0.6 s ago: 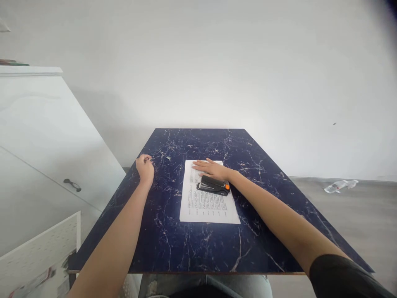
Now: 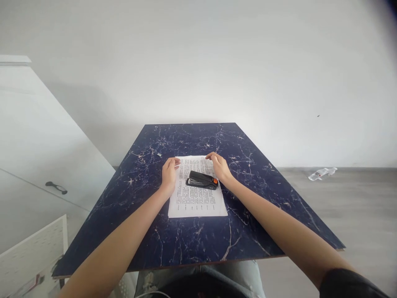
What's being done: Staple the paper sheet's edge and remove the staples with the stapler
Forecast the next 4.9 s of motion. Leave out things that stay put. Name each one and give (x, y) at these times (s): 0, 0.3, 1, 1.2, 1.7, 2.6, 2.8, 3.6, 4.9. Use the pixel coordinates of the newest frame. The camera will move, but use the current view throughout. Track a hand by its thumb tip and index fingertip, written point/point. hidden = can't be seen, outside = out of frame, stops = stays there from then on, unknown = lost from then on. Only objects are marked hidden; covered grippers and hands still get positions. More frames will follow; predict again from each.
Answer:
black stapler with orange button: (202, 180) (201, 181) (201, 167) (201, 168) (202, 176) stops
left hand: (174, 161)/(179, 163) (173, 160)/(179, 163) (186, 161)/(187, 162) (187, 163)/(189, 163) (181, 158)/(180, 161) (160, 160)/(161, 159) (164, 162)/(163, 156) (178, 162)/(179, 162) (189, 176)/(192, 174)
right hand: (211, 157)/(203, 159) (209, 163)/(201, 168) (206, 171)/(193, 168) (204, 173)/(192, 171) (200, 180)/(199, 175) (234, 160)/(229, 160) (232, 160)/(226, 155) (200, 183)/(196, 172) (202, 181)/(198, 174)

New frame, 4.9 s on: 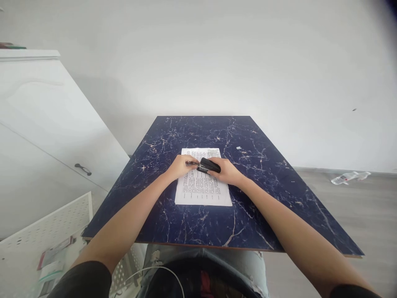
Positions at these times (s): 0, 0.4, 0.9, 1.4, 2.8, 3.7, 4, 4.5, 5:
black stapler with orange button: (210, 166) (210, 167) (209, 167) (209, 167) (210, 168) (237, 157) (232, 161) (229, 163) (227, 166)
left hand: (197, 166)/(200, 164) (197, 166)/(199, 163) (196, 164)/(198, 162) (196, 165)/(198, 163) (199, 168)/(203, 164) (185, 156)/(183, 155) (184, 151)/(183, 150) stops
right hand: (209, 172)/(205, 165) (209, 172)/(206, 165) (209, 172)/(206, 165) (209, 172)/(207, 166) (210, 173)/(206, 167) (236, 161)/(233, 156) (230, 165)/(226, 160) (224, 168)/(221, 163) (222, 158)/(227, 166)

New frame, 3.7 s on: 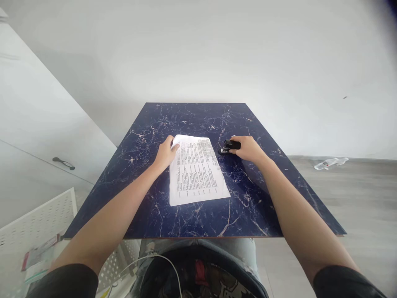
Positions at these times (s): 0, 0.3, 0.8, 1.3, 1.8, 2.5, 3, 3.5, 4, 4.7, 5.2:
printed white paper sheets: (195, 168) (194, 167) (195, 167) (196, 164) (190, 154) (186, 151) (186, 151) (185, 151) (187, 152) (194, 160) (196, 171)
black stapler with orange button: (231, 147) (227, 151) (223, 152) (220, 153) (222, 153) (217, 152) (216, 153) (215, 153) (212, 154) (231, 146) (192, 169)
right hand: (231, 150)/(229, 145) (226, 154)/(221, 149) (219, 158)/(216, 153) (217, 147)/(222, 155) (223, 158)/(216, 145) (220, 158)/(212, 146) (220, 158)/(212, 147) (220, 158)/(210, 147) (221, 157)/(206, 150) (231, 147)/(231, 140) (195, 174)/(195, 168)

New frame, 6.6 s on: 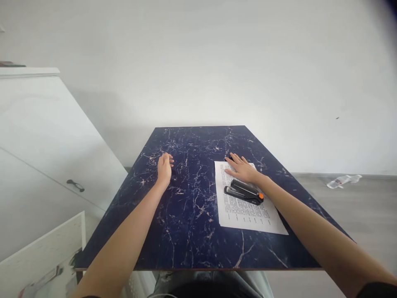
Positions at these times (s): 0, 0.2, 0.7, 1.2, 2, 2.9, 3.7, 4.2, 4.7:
printed white paper sheets: (244, 197) (220, 191) (171, 193) (206, 192) (214, 190) stops
black stapler with orange button: (244, 192) (220, 187) (166, 192) (206, 189) (214, 187) (213, 173) (214, 179) (218, 183) (221, 182)
left hand: (165, 154)/(170, 158) (148, 152)/(153, 157) (138, 155)/(142, 159) (166, 157)/(170, 161) (183, 160)/(190, 167) (200, 164)/(200, 164) (205, 173)/(199, 164) (208, 179)/(206, 172) (209, 180)/(204, 172)
right hand: (224, 170)/(224, 157) (201, 166)/(205, 154) (159, 169)/(160, 160) (194, 173)/(189, 165) (221, 160)/(212, 169) (218, 172)/(205, 168) (210, 180)/(209, 174) (208, 175)/(209, 171) (211, 175)/(211, 169)

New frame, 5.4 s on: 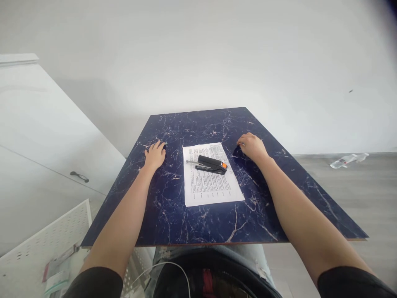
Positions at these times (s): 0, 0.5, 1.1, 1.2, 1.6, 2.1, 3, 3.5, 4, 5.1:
left hand: (165, 150)/(167, 145) (167, 150)/(171, 146) (182, 150)/(179, 147) (185, 152)/(182, 148) (191, 161)/(191, 156) (194, 165)/(196, 162) (195, 165)/(197, 162) (190, 164)/(192, 159) (192, 165)/(194, 162) (197, 166)/(199, 163)
right hand: (242, 144)/(237, 147) (231, 143)/(222, 132) (233, 158)/(237, 149) (233, 159)/(237, 150) (229, 158)/(230, 155) (205, 169)/(202, 157) (208, 170)/(202, 161) (210, 171)/(206, 165) stops

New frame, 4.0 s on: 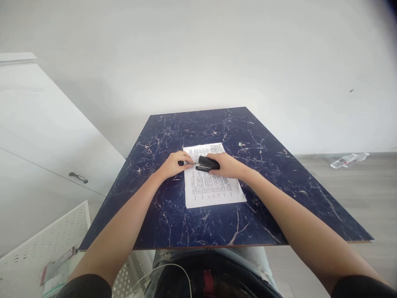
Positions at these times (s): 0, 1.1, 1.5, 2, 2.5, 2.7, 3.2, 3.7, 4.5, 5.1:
black stapler with orange button: (208, 164) (206, 168) (206, 167) (239, 148) (236, 149) (235, 150) (233, 153) (227, 157) stops
left hand: (193, 166)/(194, 162) (197, 166)/(200, 163) (195, 161)/(194, 158) (188, 162)/(186, 158) (196, 162)/(199, 158) (194, 162)/(200, 157) (192, 160)/(197, 153) stops
right hand: (210, 172)/(206, 166) (209, 174)/(203, 165) (205, 170)/(203, 164) (237, 148)/(233, 144) (232, 138)/(240, 150) (231, 138)/(241, 151) (228, 142)/(243, 149) (222, 147)/(234, 154) (227, 146)/(233, 156) (228, 145)/(231, 155)

